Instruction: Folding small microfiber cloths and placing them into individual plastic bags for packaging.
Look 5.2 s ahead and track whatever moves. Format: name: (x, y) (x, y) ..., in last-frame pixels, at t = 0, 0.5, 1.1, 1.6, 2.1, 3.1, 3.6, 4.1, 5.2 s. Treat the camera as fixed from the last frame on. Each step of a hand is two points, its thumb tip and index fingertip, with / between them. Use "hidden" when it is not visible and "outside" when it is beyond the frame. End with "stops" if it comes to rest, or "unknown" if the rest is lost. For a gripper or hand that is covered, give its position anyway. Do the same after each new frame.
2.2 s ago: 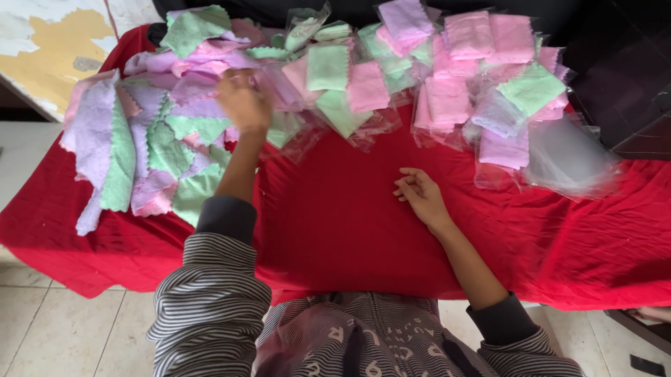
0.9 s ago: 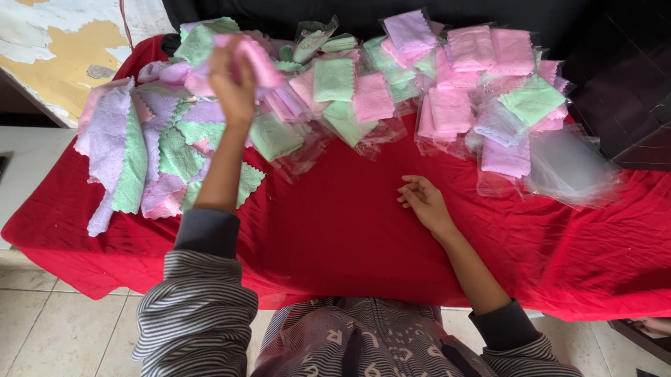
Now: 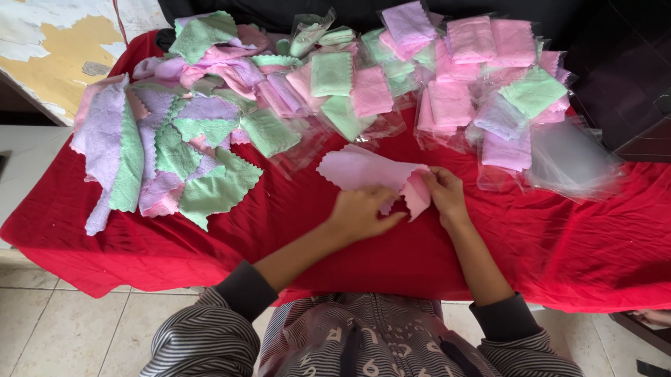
pink and lilac microfiber cloth: (377, 176) (380, 179) (396, 195) (386, 190) (381, 186) (382, 186) (382, 186) (382, 186) (378, 181)
left hand: (404, 216)/(397, 195) (371, 197)/(370, 190) (340, 166)/(343, 168) (319, 161)/(320, 160) (326, 180)/(323, 148) (329, 182)/(322, 148) (329, 181)/(322, 148) (329, 181)/(323, 148) (332, 186)/(323, 139)
right hand: (418, 171)/(416, 170) (406, 191)/(417, 173) (443, 192)/(440, 184) (449, 157)/(452, 148) (445, 178)/(443, 161) (490, 354)/(483, 313) unknown

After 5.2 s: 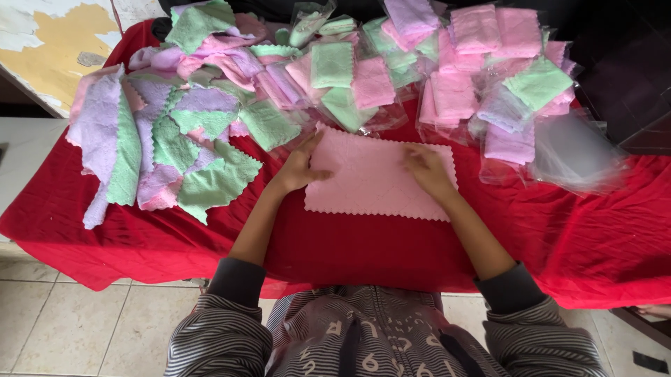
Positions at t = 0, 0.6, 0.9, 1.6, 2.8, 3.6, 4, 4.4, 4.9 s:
pink and lilac microfiber cloth: (380, 176) (402, 181) (404, 182) (411, 184) (386, 180) stops
left hand: (333, 180)/(325, 133) (407, 185)/(393, 136) (387, 170)/(393, 148) (376, 222)/(375, 137) (357, 155)/(358, 157) (378, 204)/(380, 163) (376, 222)/(374, 157) (375, 222)/(374, 157) (371, 227)/(385, 165)
right hand: (406, 156)/(400, 147) (415, 139)/(401, 144) (398, 171)/(402, 147) (372, 184)/(379, 160) (380, 174)/(372, 157) (381, 175)/(385, 150) (385, 217)/(389, 174) (415, 193)/(401, 170) (403, 204)/(396, 189)

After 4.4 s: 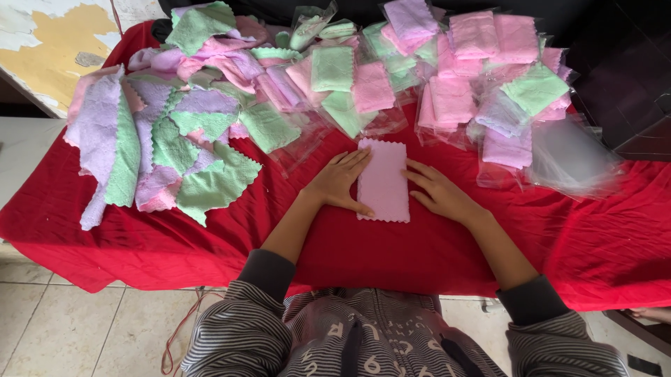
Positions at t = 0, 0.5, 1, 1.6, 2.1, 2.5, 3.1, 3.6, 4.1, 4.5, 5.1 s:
clear plastic bag: hidden hidden hidden hidden hidden hidden hidden (567, 150) (574, 145) (416, 127) (373, 133)
left hand: (373, 222)/(372, 157) (369, 227)/(382, 165) (372, 196)/(372, 199) (387, 192)/(393, 171) (384, 197)/(392, 172) (373, 170)/(371, 152) (380, 197)/(392, 179) (380, 194)/(389, 169) (380, 195)/(389, 171) (378, 160)/(379, 137) (358, 155)/(367, 148)
right hand: (412, 193)/(399, 171) (400, 205)/(393, 189) (412, 195)/(406, 190) (406, 171)/(411, 164) (388, 196)/(382, 162) (401, 169)/(402, 151) (433, 161)/(445, 163) (558, 166)/(561, 166) (564, 160)/(566, 156) (433, 149)/(436, 151) (410, 155)/(399, 145)

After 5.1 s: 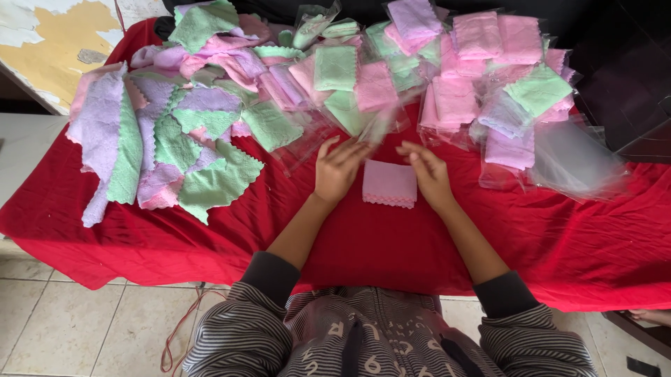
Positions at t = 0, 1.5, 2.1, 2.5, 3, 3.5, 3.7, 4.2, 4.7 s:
pink and lilac microfiber cloth: (390, 183) (410, 171) (396, 177) (399, 179) (392, 186) (394, 182) (389, 185) (388, 183) (377, 156)
clear plastic bag: (377, 131) (354, 132) (367, 136) (369, 135) (368, 133) (377, 138) (376, 140) (383, 141) (364, 141)
left hand: (362, 153)/(370, 146) (344, 139)/(338, 132) (366, 151)/(363, 143) (368, 152)/(367, 146) (363, 150)/(362, 146) (375, 162)/(377, 148) (376, 163)/(378, 150) (383, 165)/(384, 162) (372, 153)/(375, 152)
right hand: (413, 154)/(403, 144) (421, 169)/(439, 151) (405, 168)/(413, 160) (409, 167)/(410, 161) (400, 172)/(401, 164) (403, 169)/(404, 163) (398, 169)/(398, 167) (411, 163)/(406, 164) (395, 165)/(398, 157)

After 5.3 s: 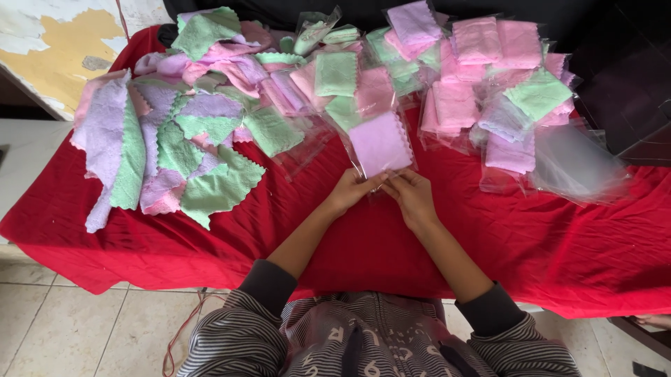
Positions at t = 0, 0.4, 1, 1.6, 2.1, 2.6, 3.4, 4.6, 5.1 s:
pink and lilac microfiber cloth: (380, 145) (367, 136) (405, 125) (395, 44) (371, 58) stops
clear plastic bag: (377, 145) (368, 147) (404, 132) (395, 48) (371, 62) stops
green and pink microfiber cloth: (221, 185) (221, 185) (221, 185) (221, 185) (221, 185) (211, 183) (216, 165) (330, 176) (372, 180)
left hand: (385, 173)/(385, 179) (374, 162)/(377, 163) (365, 170)/(353, 152) (367, 170)/(355, 150) (348, 162)/(339, 155) (258, 174)/(249, 167) (225, 162)/(220, 162) (385, 161)/(384, 142) (319, 157)/(293, 147)
right hand: (387, 172)/(387, 172) (403, 167)/(413, 161) (429, 136)/(433, 129) (412, 50)/(424, 40) (404, 157)/(416, 139) (413, 169)/(420, 156) (413, 169)/(419, 156) (393, 164)/(380, 160) (427, 171)/(430, 161)

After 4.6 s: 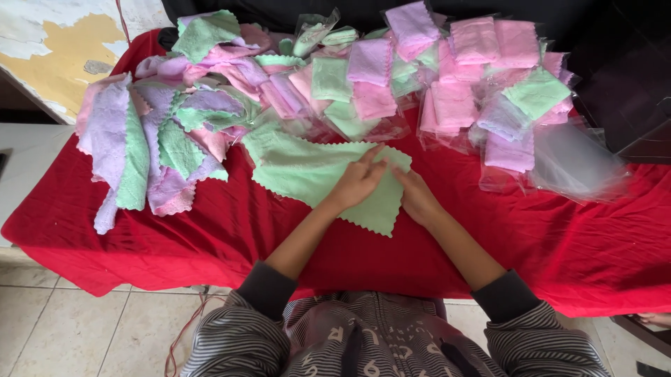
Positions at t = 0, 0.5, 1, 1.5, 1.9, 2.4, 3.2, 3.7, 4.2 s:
green and pink microfiber cloth: (330, 178) (372, 182) (374, 184) (368, 181) (379, 182) (384, 187) stops
left hand: (385, 163)/(385, 144) (320, 160)/(294, 150) (309, 159)/(311, 160) (320, 161)/(315, 150) (315, 177)/(323, 146) (327, 199)/(322, 148) (364, 241)/(362, 177) (385, 189)/(379, 162) (386, 198)/(382, 172)
right hand: (394, 166)/(381, 162) (427, 172)/(430, 162) (435, 176)/(426, 164) (422, 186)/(424, 158) (443, 196)/(446, 152) (438, 200)/(447, 161) (418, 186)/(430, 161) (394, 181)/(399, 160) (397, 193)/(401, 172)

